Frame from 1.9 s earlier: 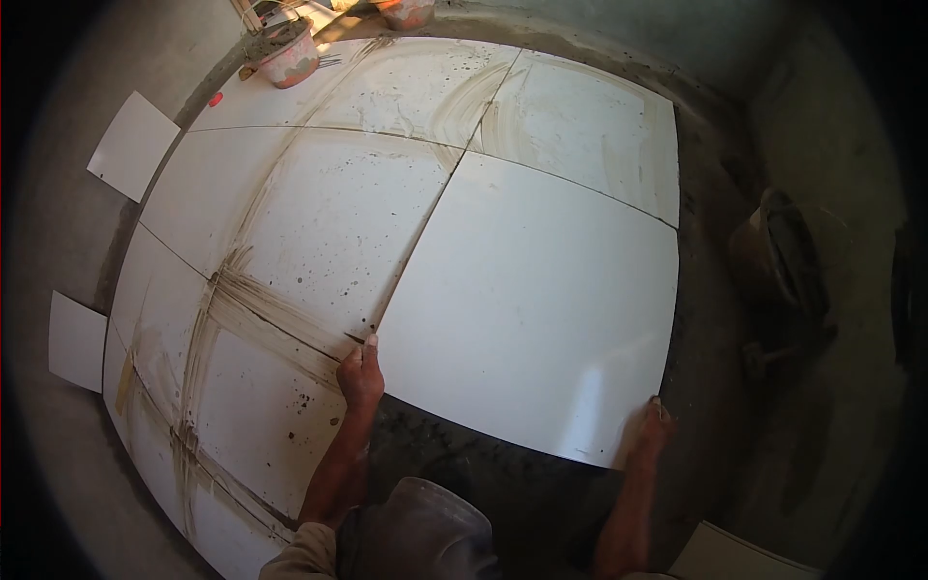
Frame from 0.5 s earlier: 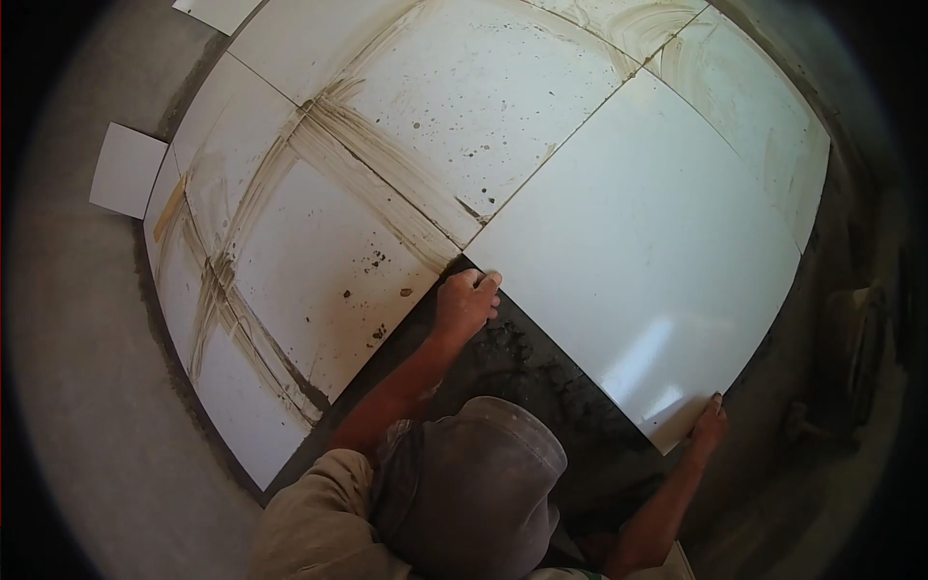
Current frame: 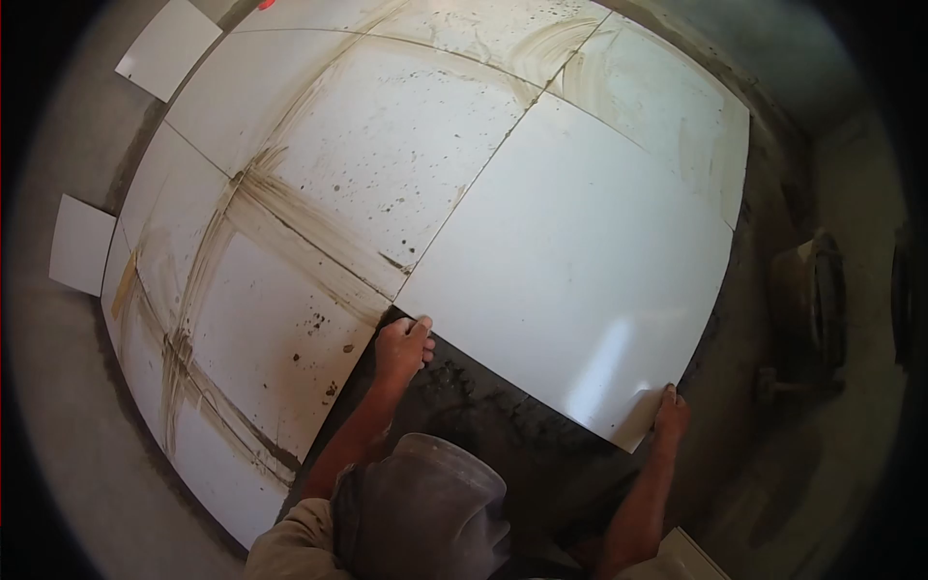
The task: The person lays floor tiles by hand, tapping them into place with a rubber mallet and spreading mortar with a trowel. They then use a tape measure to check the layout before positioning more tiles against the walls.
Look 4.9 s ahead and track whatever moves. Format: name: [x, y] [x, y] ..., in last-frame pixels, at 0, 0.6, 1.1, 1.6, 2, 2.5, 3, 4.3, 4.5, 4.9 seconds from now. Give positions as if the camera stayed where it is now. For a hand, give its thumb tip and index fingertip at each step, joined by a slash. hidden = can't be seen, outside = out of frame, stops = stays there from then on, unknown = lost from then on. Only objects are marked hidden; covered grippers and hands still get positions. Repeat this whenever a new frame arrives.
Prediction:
white square tile with brown back: [576, 268] [585, 266] [586, 266] [584, 264] [589, 261] [606, 239] [608, 228] [542, 240] [565, 223] [601, 261]
left hand: [427, 320]/[428, 336] [423, 317]/[423, 335] [417, 315]/[420, 327] [418, 315]/[420, 328] [421, 315]/[422, 328] [424, 311]/[422, 327] [426, 305]/[422, 326] [415, 306]/[413, 329] [417, 307]/[419, 326] [429, 317]/[430, 328]
right hand: [671, 386]/[665, 396] [672, 386]/[665, 397] [672, 386]/[667, 394] [670, 387]/[666, 399] [713, 307]/[707, 325] [615, 188]/[635, 163] [613, 180]/[640, 158] [590, 184]/[615, 159] [599, 185]/[629, 160] [649, 298]/[658, 265]

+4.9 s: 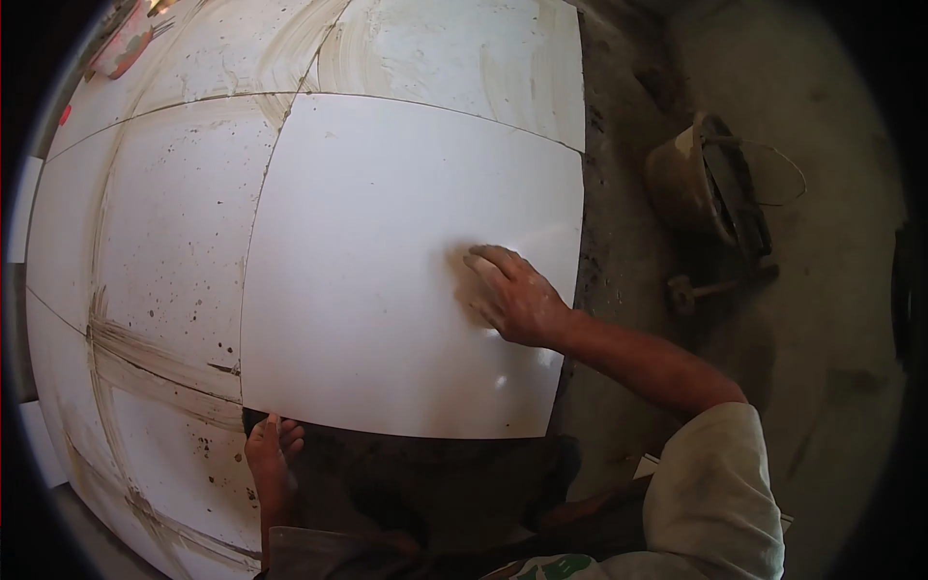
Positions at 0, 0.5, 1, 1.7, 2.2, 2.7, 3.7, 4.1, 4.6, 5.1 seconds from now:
white square tile with brown back: [420, 261] [419, 274] [442, 296] [407, 301] [403, 301] [414, 288] [411, 288] [395, 309] [390, 303] [404, 285]
left hand: [270, 415]/[280, 420] [283, 423]/[286, 418] [285, 418]/[287, 412] [289, 427]/[294, 423] [281, 427]/[288, 427] [285, 418]/[298, 415] [257, 422]/[282, 410] [214, 412]/[233, 397] [220, 343]/[229, 383] [213, 346]/[227, 381]
right hand: [479, 301]/[475, 259] [586, 376]/[582, 366] [563, 423]/[561, 429] [548, 429]/[541, 429] [551, 431]/[544, 428] [552, 431]/[544, 428] [565, 333]/[549, 339] [567, 335]/[545, 342] [566, 331]/[542, 335] [579, 339]/[554, 345]

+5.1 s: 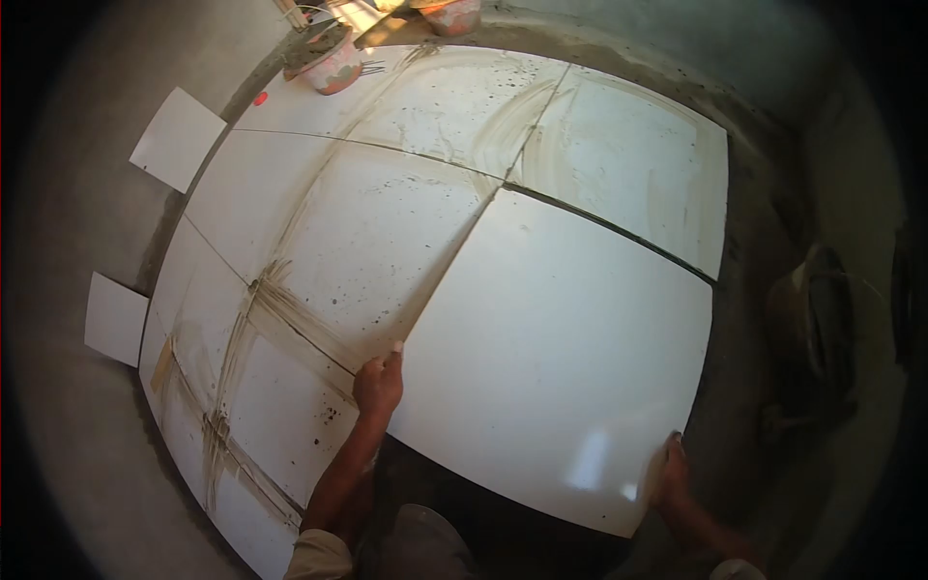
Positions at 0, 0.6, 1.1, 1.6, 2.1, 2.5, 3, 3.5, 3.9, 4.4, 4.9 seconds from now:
white square tile with brown back: [558, 355] [504, 579] hidden hidden hidden hidden [762, 43] [755, 46] [757, 38] [759, 28] [767, 39]
left hand: [400, 346]/[393, 374] [163, 496]/[173, 517] unknown
right hand: [672, 437]/[652, 437] outside unknown

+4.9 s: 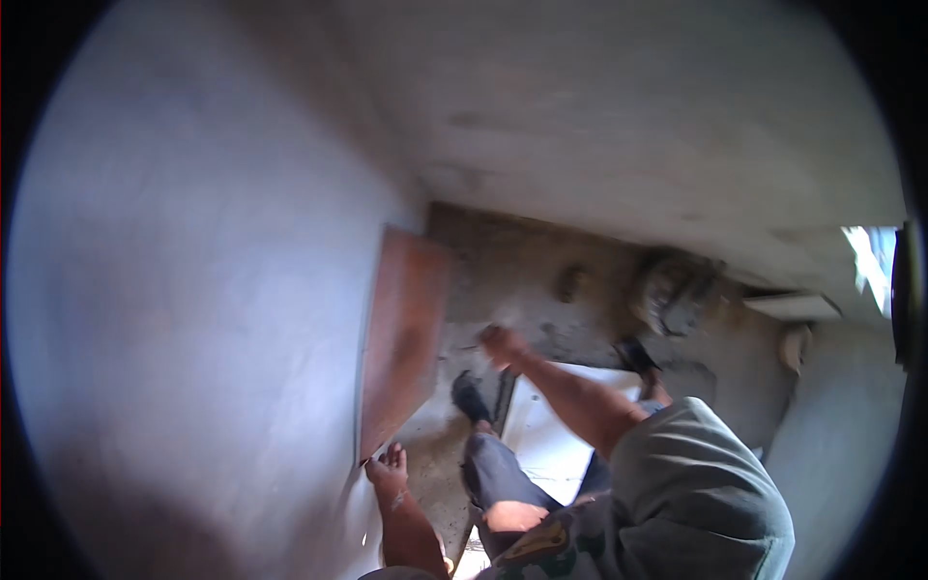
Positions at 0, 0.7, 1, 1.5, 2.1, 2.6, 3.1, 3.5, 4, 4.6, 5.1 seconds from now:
white square tile with faint streak: [793, 307] [793, 307] [793, 307] [793, 307] [793, 307] [793, 307] [793, 307] [793, 307] [802, 296] [790, 270] [791, 271]
left hand: [368, 454]/[382, 450] [440, 282]/[435, 275] [568, 316]/[556, 312] [821, 334]/[809, 327] [816, 360]/[812, 358] [841, 330]/[835, 330] [830, 320]/[829, 320] [847, 342]/[847, 338] [822, 326]/[823, 323] [810, 324]/[813, 323] [810, 329]/[812, 327]
right hand: [485, 349]/[479, 337] [748, 471]/[741, 470] [709, 480]/[700, 481] [780, 458]/[772, 459] [686, 532]/[679, 533] [813, 452]/[808, 451] [781, 449]/[777, 452] [812, 412]/[808, 411] [797, 321]/[796, 316] [794, 310]/[794, 303] [791, 316]/[793, 307]

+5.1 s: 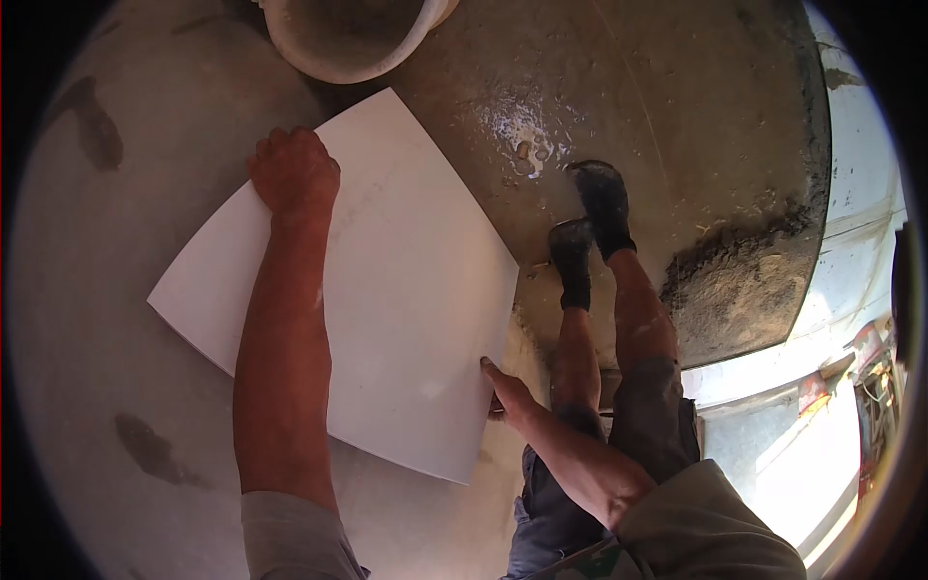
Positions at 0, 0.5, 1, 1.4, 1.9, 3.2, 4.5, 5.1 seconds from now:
white square tile with faint streak: [365, 287] [373, 293] [408, 330] [542, 383] [736, 419] [742, 312] [735, 287] [736, 287]
left hand: [315, 149]/[302, 150] [338, 134]/[314, 137] [276, 223]/[237, 225] [392, 369]/[318, 356] [826, 406]/[780, 389] [805, 300]/[793, 285] [777, 276]/[765, 272] [776, 272]/[766, 264]
right hand: [485, 362]/[477, 388] [511, 353]/[493, 372] [563, 386]/[554, 399] [684, 473]/[668, 467] [765, 486]/[748, 478] [731, 404]/[720, 400] [731, 374]/[723, 371] [731, 373]/[722, 370]

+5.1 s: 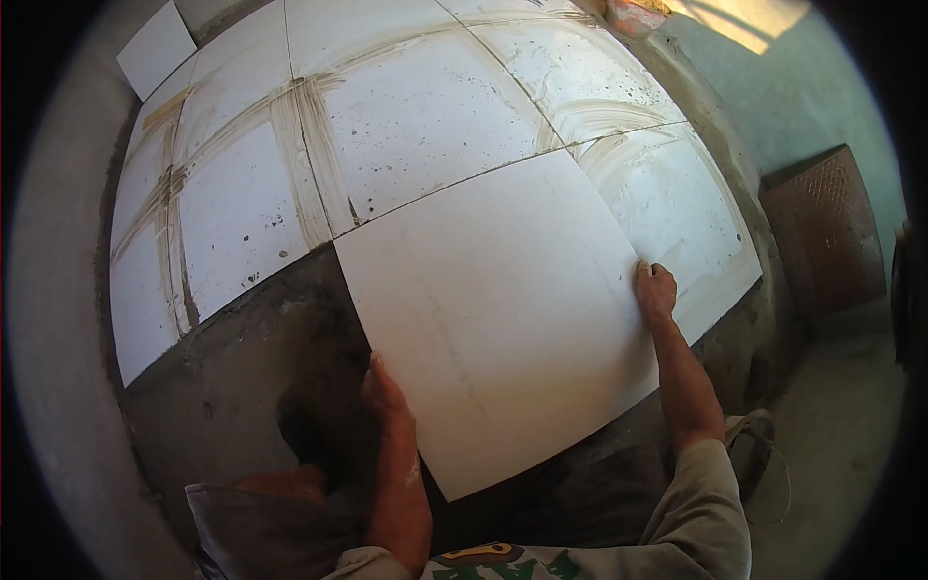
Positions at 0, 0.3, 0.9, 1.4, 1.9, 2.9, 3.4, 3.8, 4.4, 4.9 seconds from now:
white square tile with faint streak: [500, 313] [501, 312] [499, 320] [497, 310] [501, 309] [497, 307] [480, 342] outside hidden hidden
left hand: [369, 357]/[386, 354] [370, 356]/[388, 355] [372, 355]/[391, 373] [375, 354]/[391, 371] [372, 354]/[389, 359] [367, 362]/[387, 363] [205, 342]/[224, 365] unknown

